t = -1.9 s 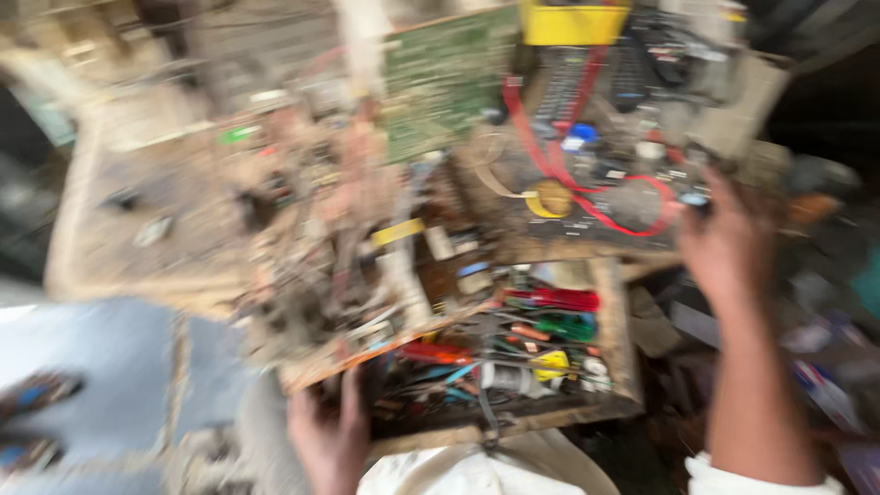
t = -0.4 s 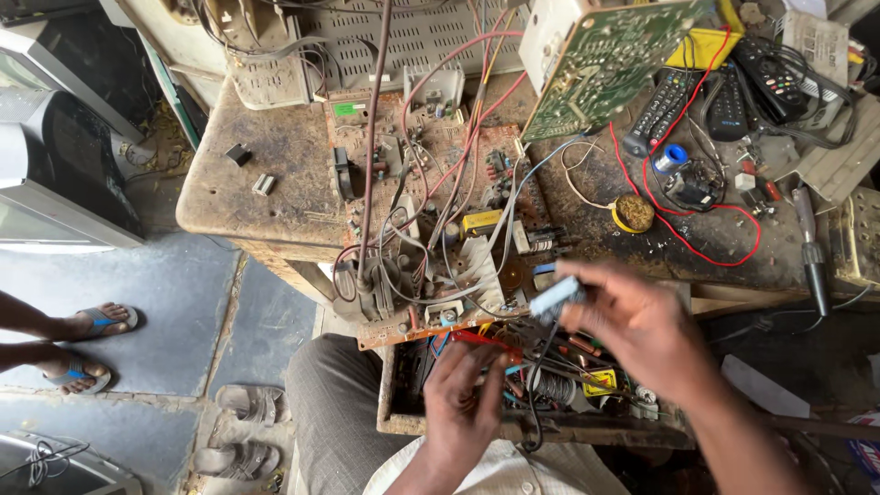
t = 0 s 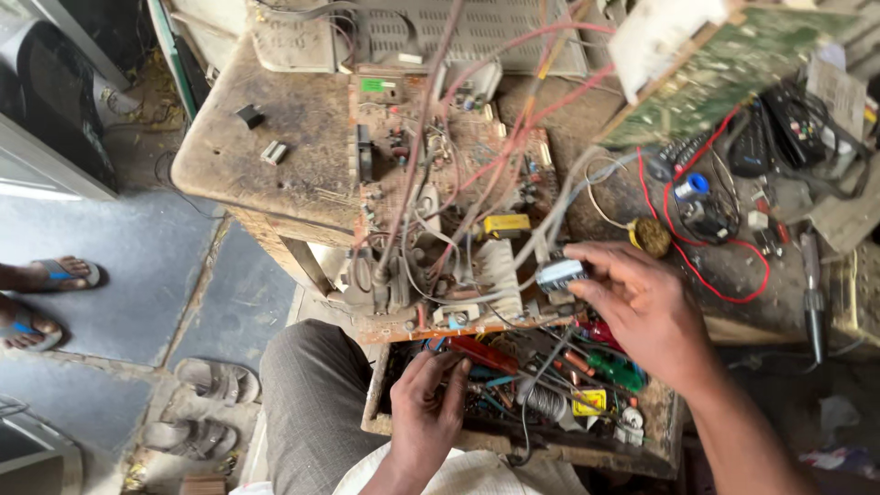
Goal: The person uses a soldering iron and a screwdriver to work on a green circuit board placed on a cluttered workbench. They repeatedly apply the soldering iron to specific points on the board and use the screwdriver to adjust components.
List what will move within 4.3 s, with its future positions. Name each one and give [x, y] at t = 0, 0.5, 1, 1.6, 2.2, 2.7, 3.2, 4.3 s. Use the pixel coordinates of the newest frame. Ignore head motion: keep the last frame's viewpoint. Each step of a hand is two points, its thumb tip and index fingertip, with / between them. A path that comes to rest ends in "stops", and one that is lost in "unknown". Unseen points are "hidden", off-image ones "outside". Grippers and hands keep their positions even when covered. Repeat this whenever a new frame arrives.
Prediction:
large green and brown circuit board: [447, 206] [456, 207] [452, 206] [450, 211] [443, 212] [443, 211] [443, 213] [471, 230]
blue and black capacitor: [561, 275] [551, 276] [548, 276] [545, 275] [537, 274] [528, 275] hidden hidden
left hand: [463, 364]/[463, 355] [467, 367]/[467, 356] [467, 364]/[467, 355] [467, 365]/[468, 356] [466, 366]/[467, 355] [465, 363]/[466, 351] [419, 346]/[418, 334] [374, 263]/[401, 228]
right hand: [577, 290]/[567, 252] [567, 291]/[568, 258] [563, 294]/[560, 259] [559, 292]/[553, 255] [552, 297]/[544, 261] [538, 299]/[531, 264] [542, 308]/[555, 251] [568, 329]/[583, 277]

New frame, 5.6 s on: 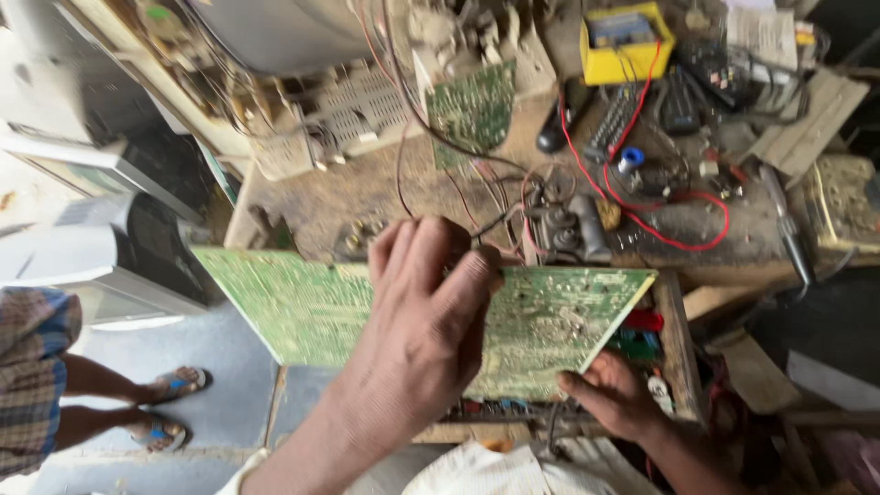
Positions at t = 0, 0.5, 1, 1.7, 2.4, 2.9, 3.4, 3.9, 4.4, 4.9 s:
large green and brown circuit board: [440, 327] [402, 392] [478, 294] [445, 323] [430, 265] [407, 259] [412, 274] [403, 272] [404, 276] [391, 276]
left hand: [487, 288]/[497, 268] [491, 420]/[480, 393] [739, 453]/[741, 318] [509, 298]/[512, 264] [444, 189]/[432, 153] [444, 347]/[387, 326] [498, 364]/[501, 366] [485, 364]/[478, 336] [483, 363]/[477, 339] [485, 367]/[473, 365]
right hand: [568, 381]/[563, 367] [583, 420]/[582, 353] [605, 410]/[605, 345] [578, 340]/[570, 308] [545, 297]/[536, 293] [527, 301]/[516, 298] [522, 310]/[507, 306] [519, 310]/[503, 310] [517, 317]/[503, 309] [618, 304]/[622, 286]

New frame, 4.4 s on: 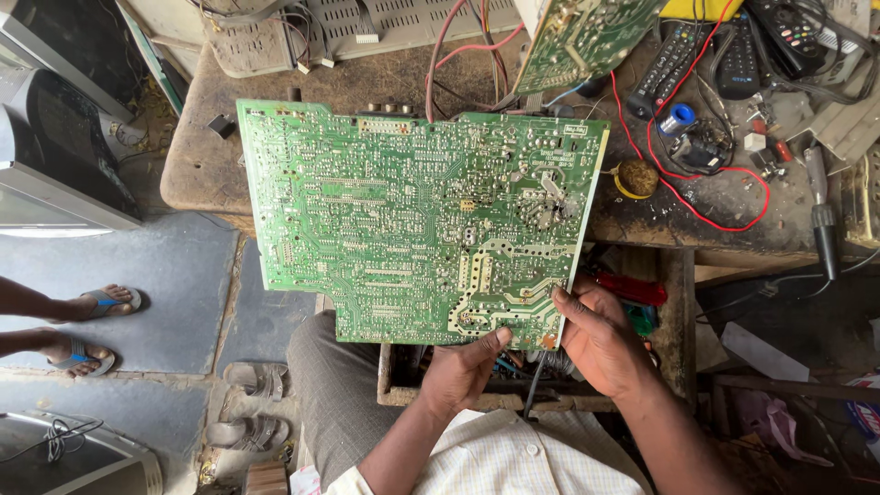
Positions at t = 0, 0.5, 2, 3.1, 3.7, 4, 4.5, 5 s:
large green and brown circuit board: [425, 226] [401, 222] [394, 246] [417, 225] [421, 225] [420, 220] [421, 220] [395, 231]
small green screwdriver: hidden hidden [684, 185] [605, 315] [575, 317] [576, 318] [574, 318] [606, 300]
left hand: [502, 333]/[495, 305] [497, 335]/[481, 331] [497, 335]/[477, 309] [497, 344]/[491, 322] [500, 339]/[492, 324] [499, 340]/[492, 325] [497, 338]/[491, 321] [490, 338]/[483, 320]
right hand: [561, 292]/[539, 280] [664, 290]/[669, 270] [671, 192]/[693, 175] [596, 317]/[602, 302] [574, 326]/[574, 311] [577, 323]/[577, 310] [577, 323]/[571, 312] [629, 317]/[621, 313]

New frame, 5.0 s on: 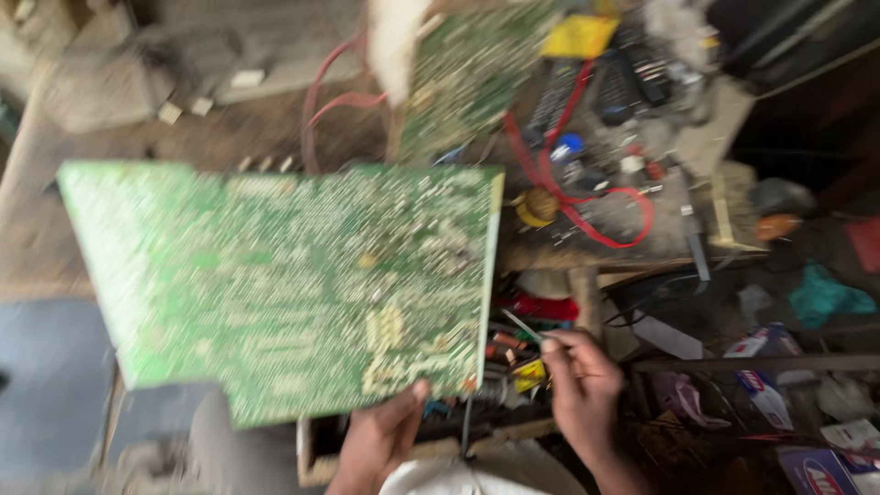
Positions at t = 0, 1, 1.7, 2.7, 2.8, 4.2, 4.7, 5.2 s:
large green and brown circuit board: [303, 286] [271, 296] [280, 306] [279, 304] [279, 303] [286, 296] [312, 272] [334, 269]
soldering iron with black handle: [690, 226] [752, 267] [653, 289] [659, 287] [660, 285] [659, 283] [683, 307] [588, 355]
left hand: [419, 386]/[410, 366] [408, 387]/[384, 353] [409, 388]/[386, 363] [412, 390]/[388, 361] [412, 390]/[389, 360] [415, 389]/[391, 358] [417, 384]/[411, 368] [427, 389]/[421, 375]
right hand: [547, 342]/[540, 339] [764, 285]/[779, 279] [680, 305]/[689, 283] [684, 301]/[694, 279] [688, 300]/[697, 278] [692, 287]/[689, 275] [726, 310]/[721, 326] [625, 356]/[609, 351]

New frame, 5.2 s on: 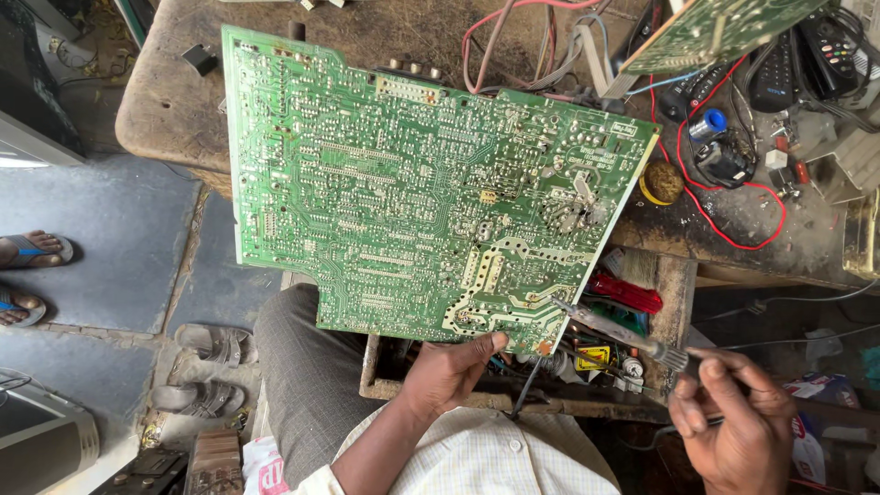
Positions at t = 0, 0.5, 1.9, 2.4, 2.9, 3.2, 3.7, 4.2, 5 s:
large green and brown circuit board: [426, 199] [429, 198] [426, 197] [423, 199] [421, 200] [422, 199] [420, 200] [424, 195] [381, 231]
soldering iron with black handle: [668, 356] [660, 356] [652, 346] [650, 345] [648, 344] [646, 343] [649, 347] [697, 340] [762, 311]
left hand: [491, 342]/[487, 326] [497, 341]/[492, 319] [496, 343]/[490, 317] [495, 340]/[488, 315] [495, 340]/[489, 316] [492, 338]/[485, 320] [492, 335]/[484, 317] [494, 330]/[485, 319] [480, 344]/[462, 311]
right hand: [718, 368]/[700, 359] [699, 368]/[687, 360] [676, 363]/[679, 337] [673, 361]/[676, 336] [672, 361]/[675, 337] [671, 362]/[675, 336] [681, 362]/[679, 341] [738, 363]/[731, 348] [788, 340]/[808, 317]

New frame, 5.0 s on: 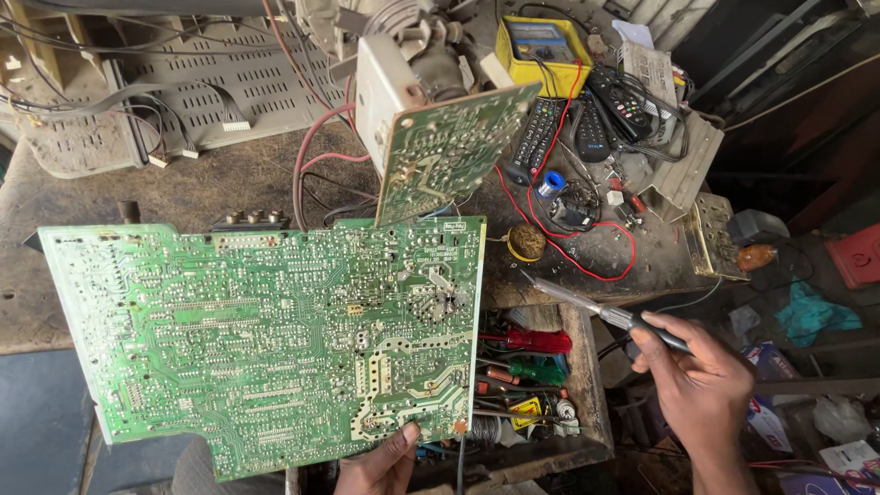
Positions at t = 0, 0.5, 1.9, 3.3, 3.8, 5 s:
large green and brown circuit board: [282, 341] [280, 342] [283, 342] [283, 332] [313, 304] [318, 300]
soldering iron with black handle: [617, 318] [611, 307] [617, 298] [621, 297] [608, 373] [557, 376]
left hand: [406, 423]/[385, 394] [407, 426]/[382, 389] [406, 424]/[377, 386] [409, 420]/[386, 378] [417, 417]/[410, 419] [417, 418]/[408, 389]
right hand: [642, 337]/[649, 313] [632, 324]/[639, 301] [638, 314]/[648, 291] [647, 312]/[654, 292] [646, 382]/[635, 375] [585, 382]/[581, 360]

